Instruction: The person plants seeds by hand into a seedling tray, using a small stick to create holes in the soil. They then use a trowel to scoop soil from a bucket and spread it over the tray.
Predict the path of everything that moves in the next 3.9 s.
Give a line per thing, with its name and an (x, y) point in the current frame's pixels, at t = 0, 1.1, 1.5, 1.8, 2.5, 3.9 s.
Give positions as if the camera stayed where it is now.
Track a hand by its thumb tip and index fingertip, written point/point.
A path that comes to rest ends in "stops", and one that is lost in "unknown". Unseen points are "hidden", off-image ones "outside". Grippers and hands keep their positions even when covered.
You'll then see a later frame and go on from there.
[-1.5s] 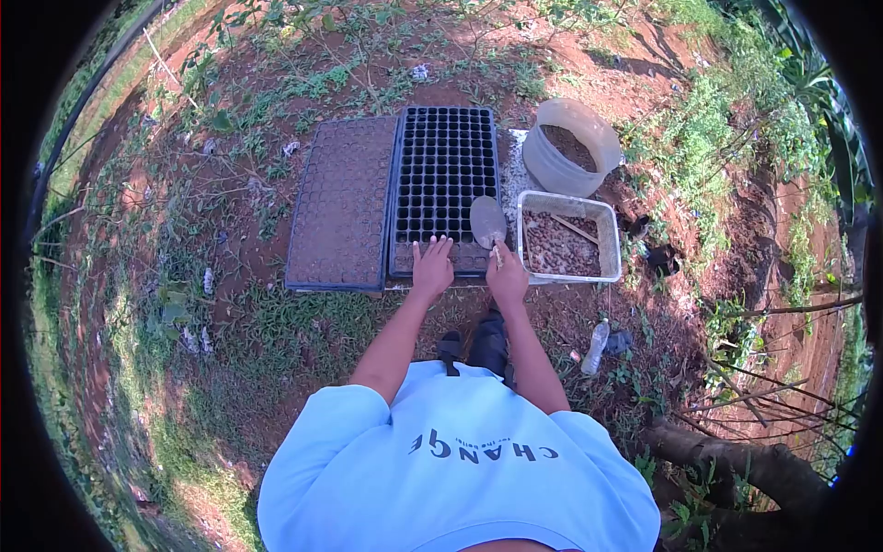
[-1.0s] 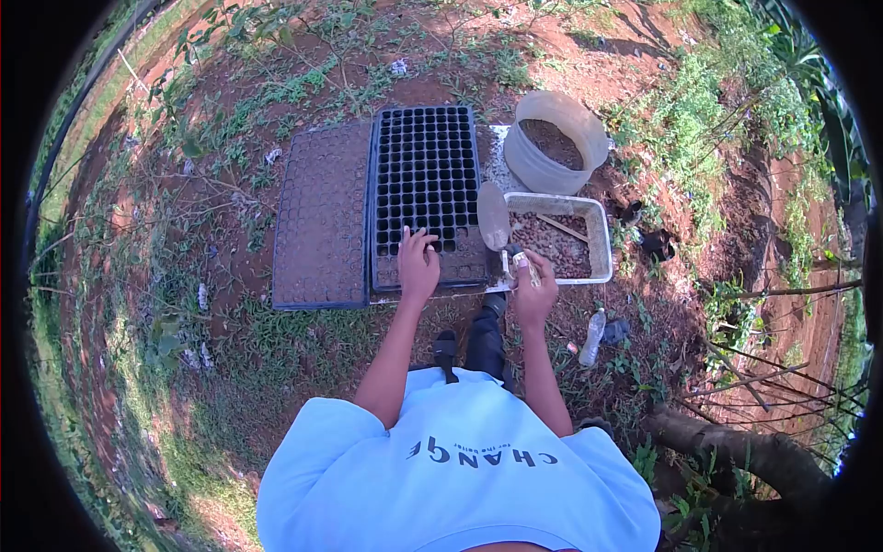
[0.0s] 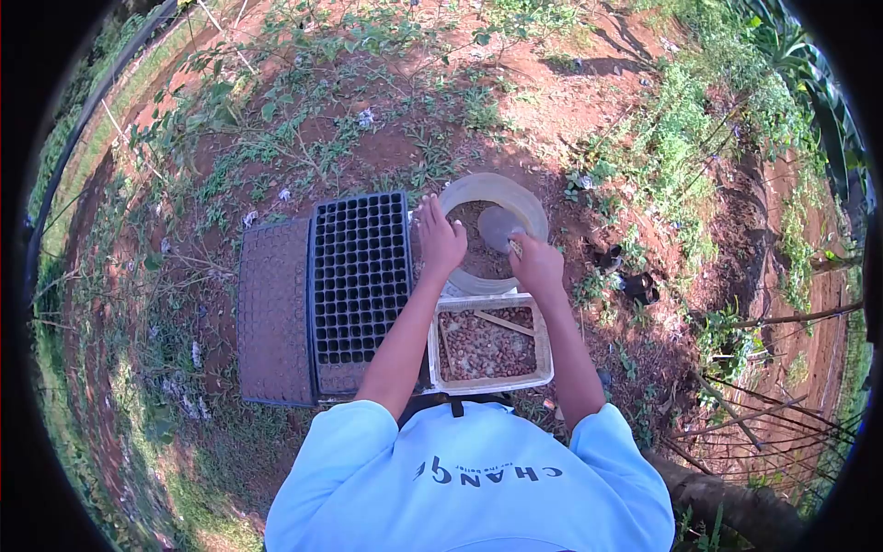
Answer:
metal hand trowel: (506, 235) (498, 239) (495, 254) (474, 279) (410, 381) (414, 367)
left hand: (454, 224)/(433, 194) (451, 227)/(432, 196) (435, 240)/(416, 218) (383, 291)/(369, 273) (366, 379)/(360, 358) (366, 369)/(362, 345)
right hand: (512, 251)/(514, 240) (513, 251)/(518, 241) (512, 275)/(518, 261) (491, 308)/(499, 292) (422, 407)/(426, 396) (408, 397)/(415, 382)

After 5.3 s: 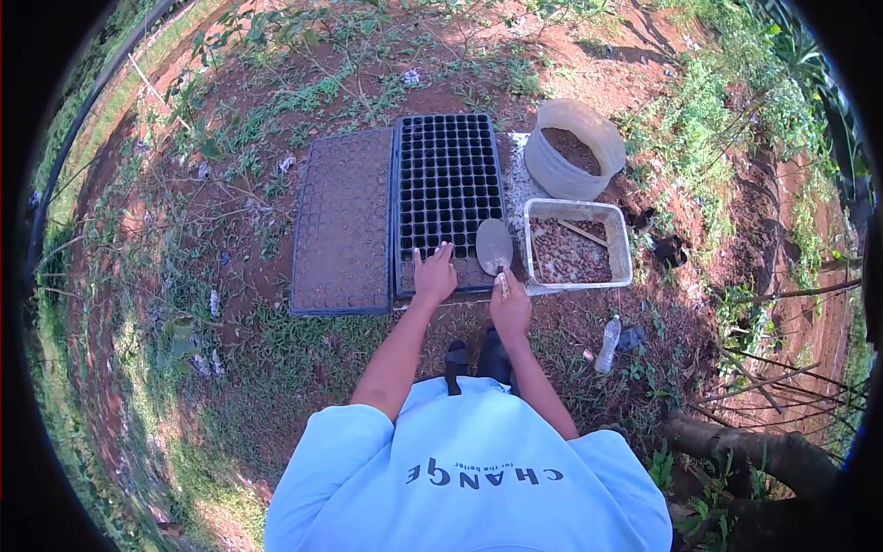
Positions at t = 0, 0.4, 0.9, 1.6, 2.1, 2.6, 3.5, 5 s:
metal hand trowel: (497, 257) (493, 262) (493, 257) (586, 201) (610, 157) (585, 163) stops
small thin wooden stick: (534, 251) (534, 251) (534, 251) (534, 251) (534, 251) (534, 251) (532, 254) (515, 257)
left hand: (448, 268)/(447, 244) (447, 266)/(443, 240) (450, 263)/(444, 239) (506, 188)/(503, 174) (559, 159)/(547, 134) (552, 177)/(537, 148) (522, 258)/(527, 239) (464, 279)/(456, 254)
right hand: (498, 281)/(506, 267) (497, 284)/(505, 271) (500, 281)/(511, 265) (606, 216)/(610, 214) (617, 155)/(626, 156) (581, 183)/(595, 169) (534, 269)/(536, 268) (517, 257)/(523, 257)

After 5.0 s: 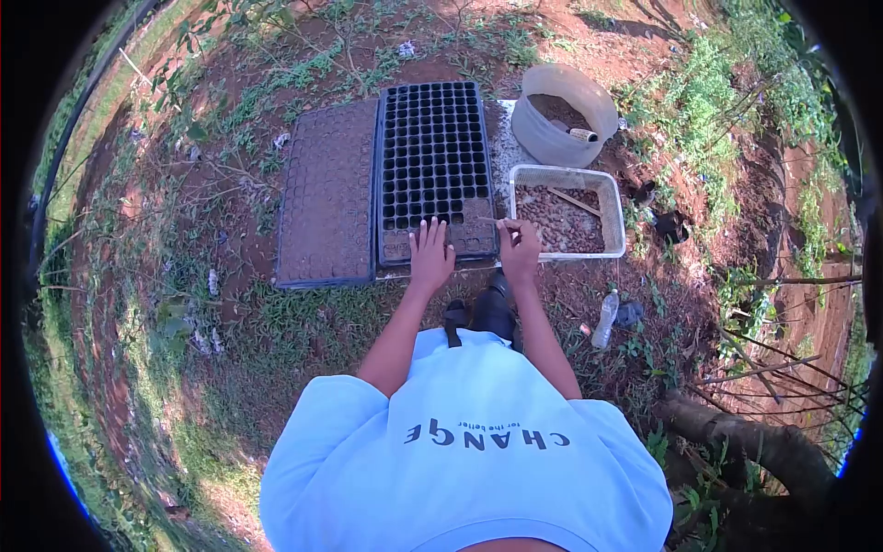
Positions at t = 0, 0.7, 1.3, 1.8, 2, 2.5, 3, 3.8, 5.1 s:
right hand: (499, 224)/(507, 224) (479, 226)/(486, 223) (479, 229)/(480, 217) stops

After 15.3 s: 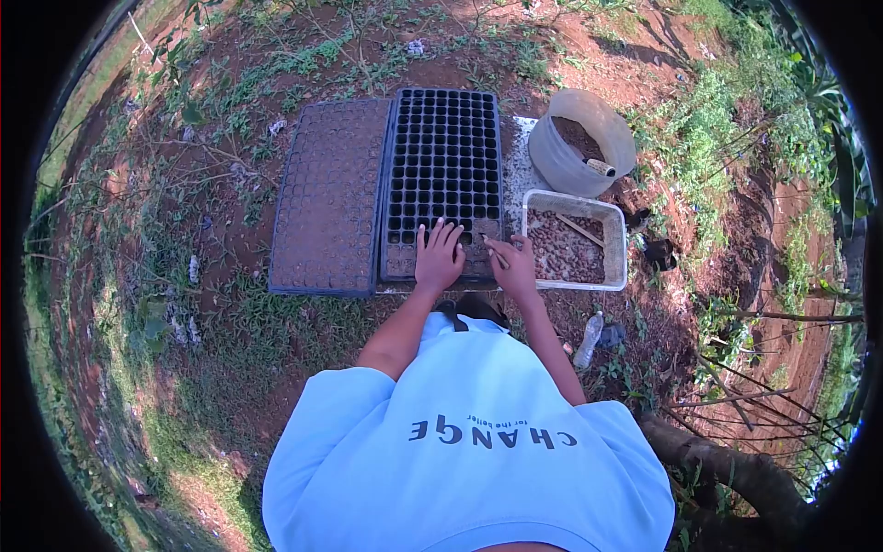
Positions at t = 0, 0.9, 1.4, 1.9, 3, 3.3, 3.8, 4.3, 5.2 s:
small thin wooden stick: hidden (494, 249) (494, 250) (522, 247) (547, 243) stops
left hand: (458, 247)/(459, 227) (458, 247)/(459, 227) (458, 247)/(459, 227) (458, 247)/(459, 227) (544, 229)/(543, 201) (537, 232)/(538, 207) (536, 233)/(535, 215) (536, 233)/(536, 218) (451, 242)/(454, 224)

